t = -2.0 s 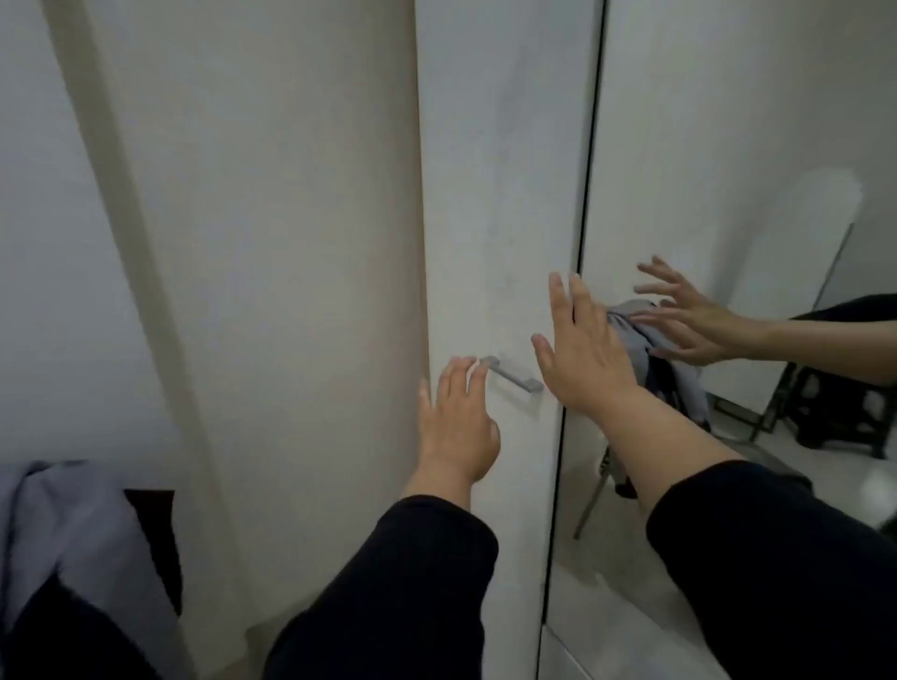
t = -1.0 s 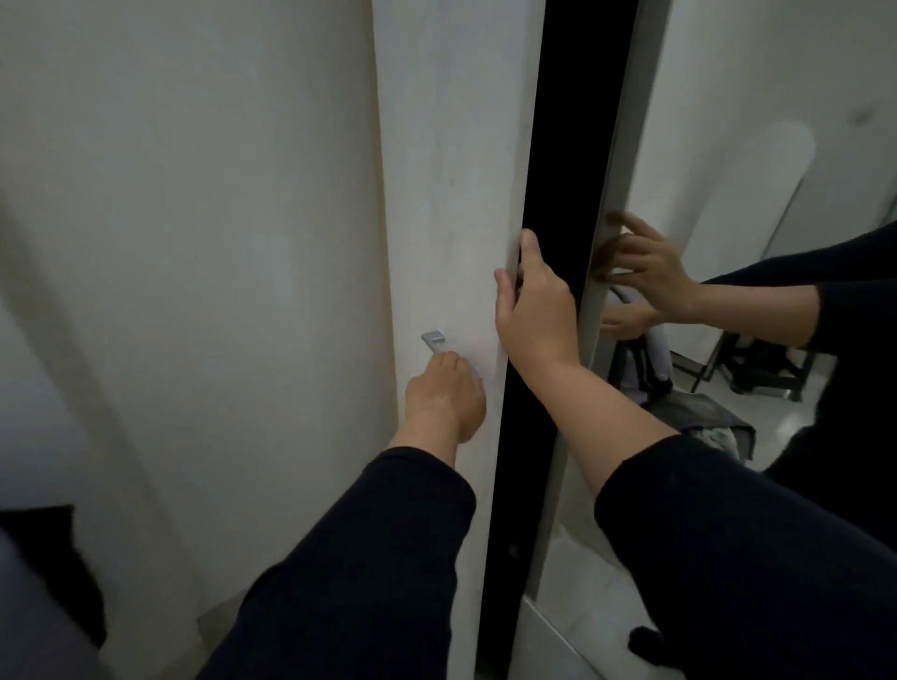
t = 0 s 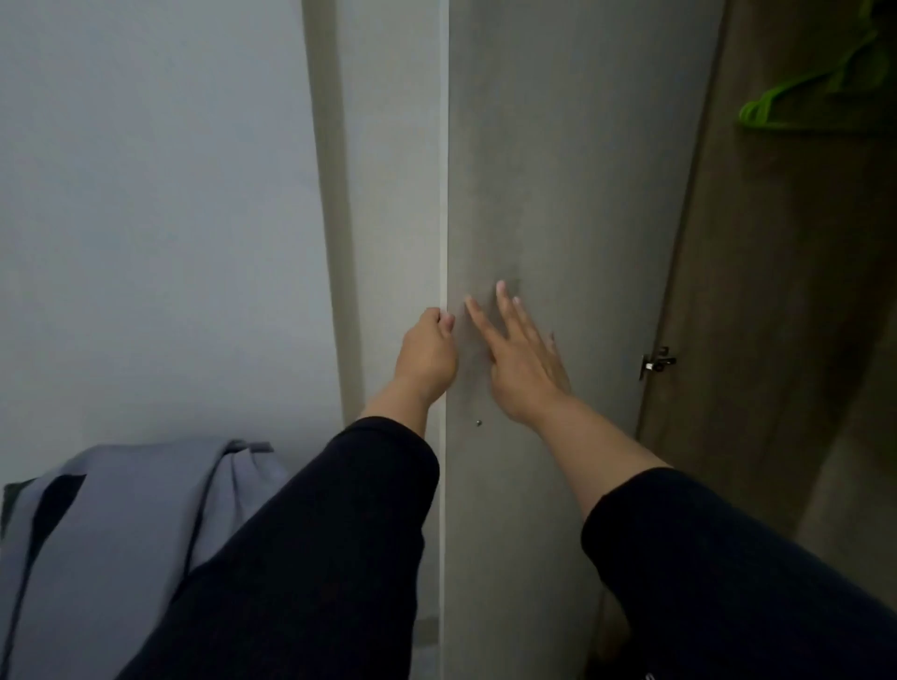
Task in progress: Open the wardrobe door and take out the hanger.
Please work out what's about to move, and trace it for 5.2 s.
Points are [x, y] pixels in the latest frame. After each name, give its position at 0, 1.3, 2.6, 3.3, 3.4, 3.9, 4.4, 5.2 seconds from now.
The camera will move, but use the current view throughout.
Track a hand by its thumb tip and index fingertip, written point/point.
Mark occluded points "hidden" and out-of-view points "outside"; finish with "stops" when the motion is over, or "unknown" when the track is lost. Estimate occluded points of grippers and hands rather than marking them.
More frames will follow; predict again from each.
white wardrobe door: [561, 287] [540, 276] [655, 144] stops
green plastic hanger: [848, 101] [848, 101] [848, 101] [863, 87] [866, 88] outside outside outside
green plastic hanger: [841, 98] hidden [821, 95] [843, 90] [845, 91] [862, 81] [852, 88] [861, 94]
left hand: [444, 311]/[451, 332] [410, 289]/[424, 285] [747, 103]/[765, 80] [798, 101]/[798, 110] [804, 105]/[805, 113] [835, 112]/[843, 120] [807, 106]/[808, 117] [803, 173]/[785, 157]
right hand: [504, 357]/[475, 292] [489, 334]/[472, 275] [808, 144]/[812, 103] [836, 118]/[830, 117] [837, 114]/[832, 118] [860, 92]/[841, 118] [866, 109]/[852, 147] outside

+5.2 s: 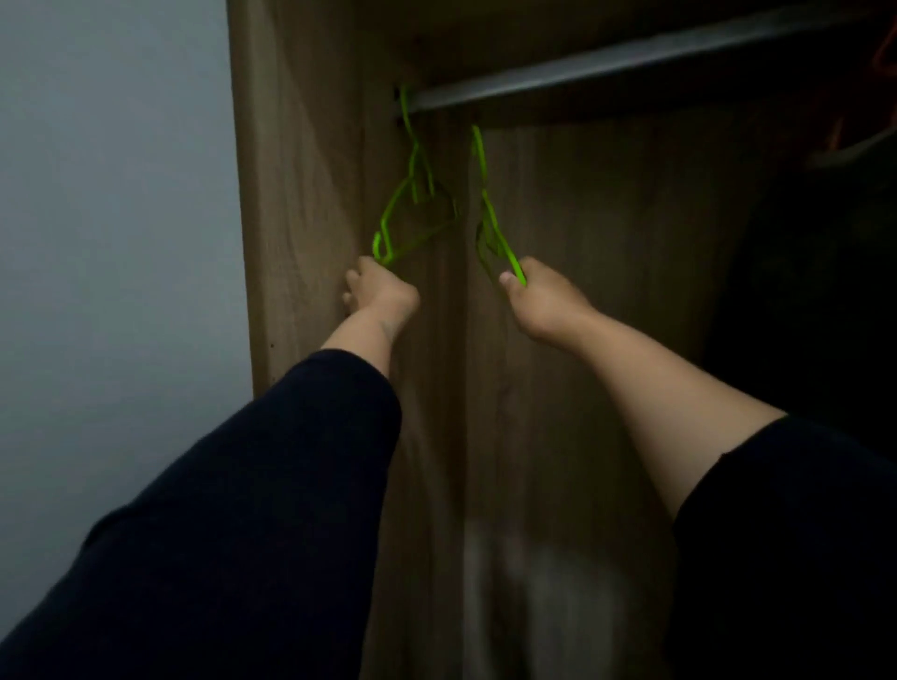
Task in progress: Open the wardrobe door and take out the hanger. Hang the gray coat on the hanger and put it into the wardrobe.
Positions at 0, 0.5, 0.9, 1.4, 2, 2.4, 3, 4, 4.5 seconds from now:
green plastic hanger: [492, 236] [508, 483] outside hidden hidden hidden hidden hidden hidden
left hand: [394, 288]/[367, 266] [460, 450]/[432, 444] outside unknown
right hand: [503, 270]/[509, 279] [585, 466]/[570, 503] outside unknown

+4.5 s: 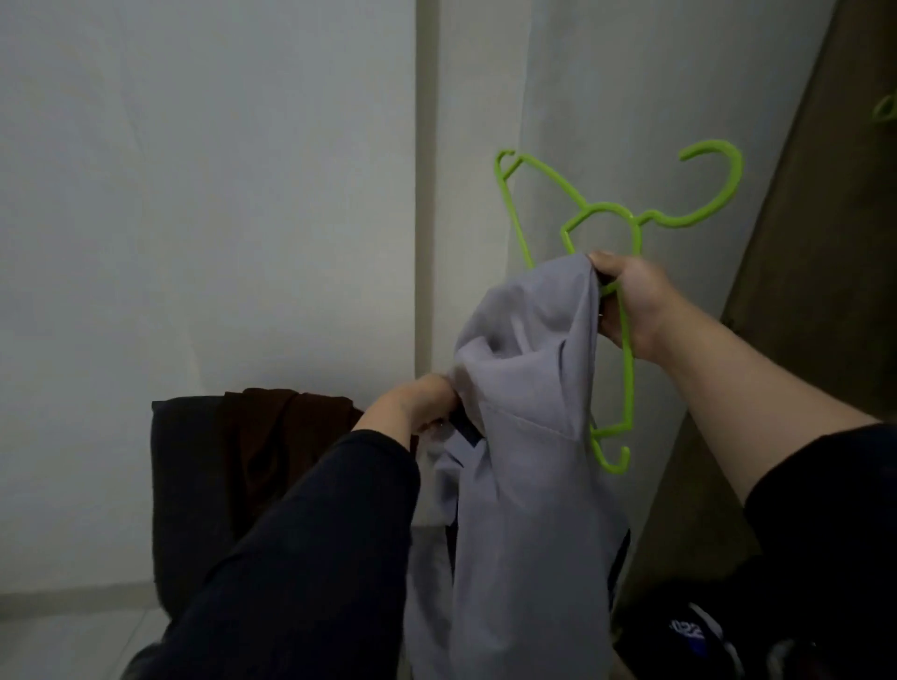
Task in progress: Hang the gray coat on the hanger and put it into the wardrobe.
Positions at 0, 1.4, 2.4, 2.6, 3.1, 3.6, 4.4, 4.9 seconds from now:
green plastic hanger: [589, 266] [729, 280] [729, 410] [670, 399] [655, 352] [660, 372] [596, 271] [658, 236]
gray and navy jacket: [519, 477] [736, 502] [683, 488] [672, 486] [756, 505] [703, 511] [657, 468] [661, 427]
left hand: [452, 403]/[466, 410] [565, 371]/[560, 373] [575, 269]/[563, 276] [632, 264]/[611, 271] [543, 243]/[530, 239] [542, 261]/[531, 260] [572, 232]/[540, 227] [630, 191]/[591, 199]
right hand: [582, 256]/[571, 264] [715, 278]/[702, 294] [733, 318]/[723, 374] [682, 323]/[667, 355] [680, 277]/[673, 318] [667, 289]/[662, 327] [623, 252]/[679, 228] [563, 349]/[574, 340]

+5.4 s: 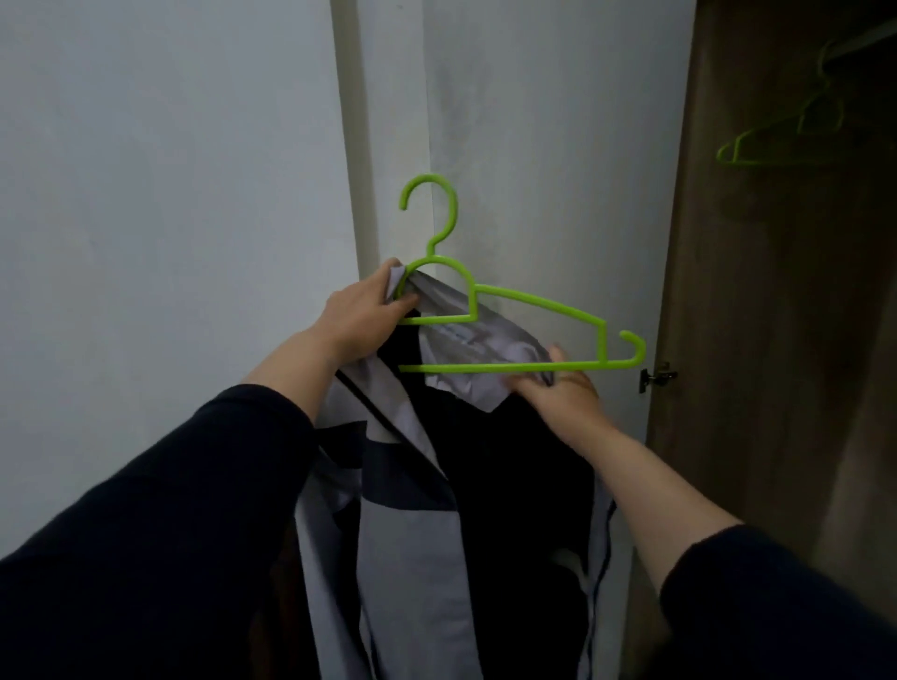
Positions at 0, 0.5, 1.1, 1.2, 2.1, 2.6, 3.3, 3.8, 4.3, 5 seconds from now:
green plastic hanger: [435, 318] [394, 339] [520, 296] [544, 286] [666, 343] [811, 292] outside outside outside outside
green plastic hanger: [816, 135] [816, 135] [816, 135] [816, 135] [816, 135] [816, 135] [816, 135] [816, 135] [835, 124] [836, 143]
gray and navy jacket: [448, 491] [447, 501] [531, 469] [554, 463] [728, 524] [829, 457] outside outside outside outside
left hand: [415, 295]/[404, 286] [376, 318]/[373, 313] [498, 276]/[483, 257] [520, 265]/[504, 242] [601, 324]/[597, 327] [756, 298]/[758, 284] [862, 202]/[876, 181] [853, 119]/[875, 107] [780, 136]/[789, 116] [770, 148]/[776, 156]
right hand: [509, 370]/[530, 350] [563, 371]/[564, 363] [598, 301]/[600, 306] [626, 305]/[652, 285] [708, 303]/[706, 302] [866, 254]/[869, 261] outside outside outside outside

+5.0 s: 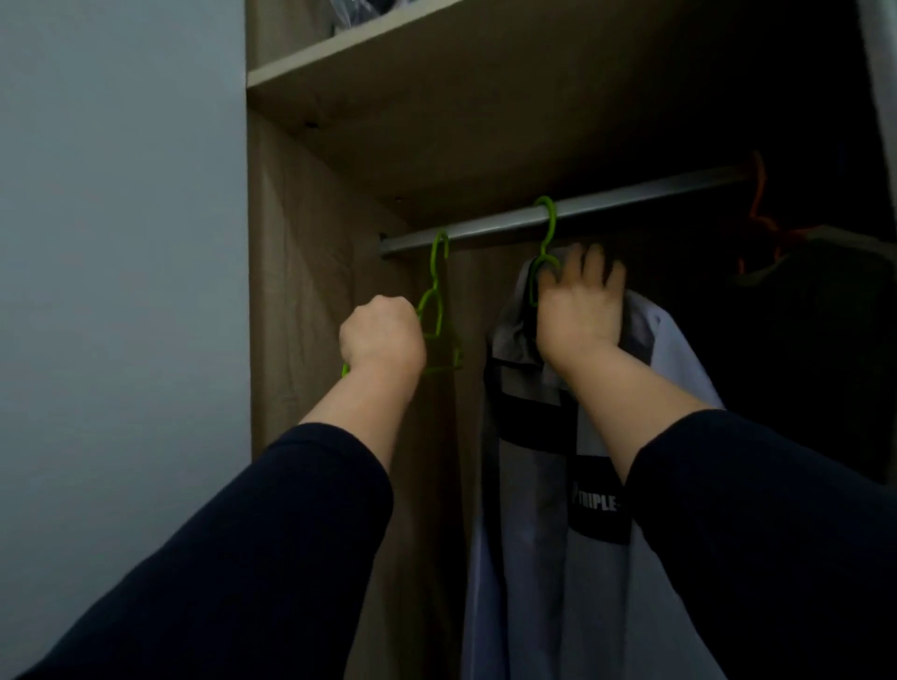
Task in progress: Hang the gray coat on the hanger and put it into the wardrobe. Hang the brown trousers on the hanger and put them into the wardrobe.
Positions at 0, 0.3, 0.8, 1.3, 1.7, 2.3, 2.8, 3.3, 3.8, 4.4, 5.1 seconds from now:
green plastic hanger: [428, 334] [415, 420] outside hidden hidden hidden hidden hidden hidden hidden hidden
left hand: [384, 331]/[390, 342] [372, 447]/[377, 441] outside unknown
right hand: [548, 316]/[555, 270] [481, 390]/[463, 378] outside unknown

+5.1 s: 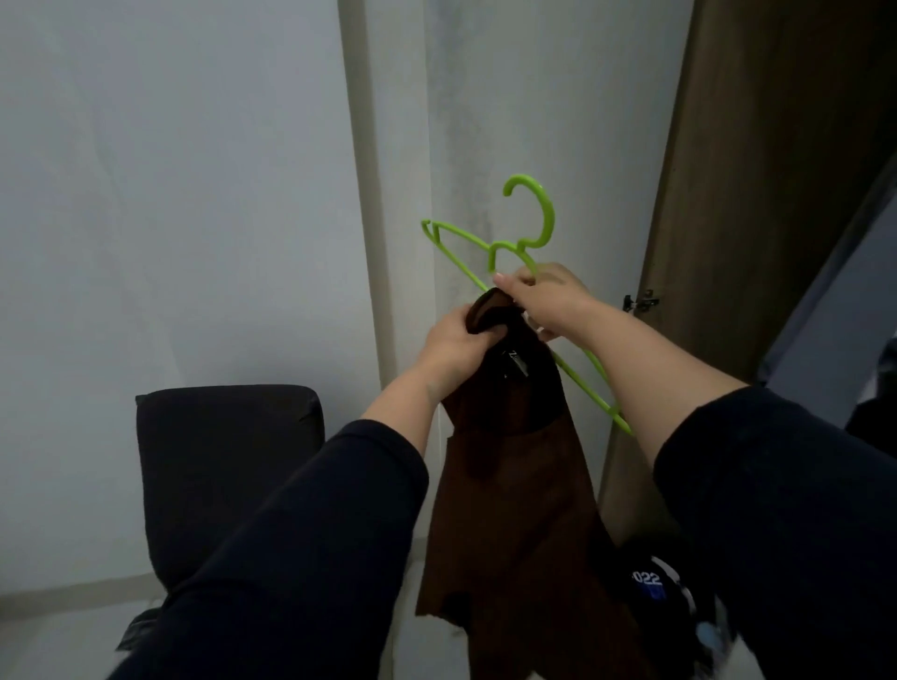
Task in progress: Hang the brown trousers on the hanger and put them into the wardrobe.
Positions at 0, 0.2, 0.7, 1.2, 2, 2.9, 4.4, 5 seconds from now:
green plastic hanger: [513, 285] [540, 314] [526, 366] [503, 359] [462, 340] [471, 294] [373, 296] [338, 273]
brown trousers: [519, 505] [458, 494] [365, 495] [374, 479] [451, 475] [404, 445] [396, 439] [381, 427]
left hand: [502, 326]/[494, 316] [444, 300]/[430, 297] [334, 292]/[335, 294] [345, 304]/[347, 303] [429, 290]/[433, 281] [430, 258]/[423, 254] [332, 276]/[346, 255] [302, 257]/[319, 233]
right hand: [494, 270]/[502, 298] [529, 265]/[534, 297] [528, 297]/[522, 364] [504, 291]/[505, 356] [462, 268]/[461, 331] [438, 365]/[459, 360] [518, 274]/[503, 231] [496, 253]/[480, 234]

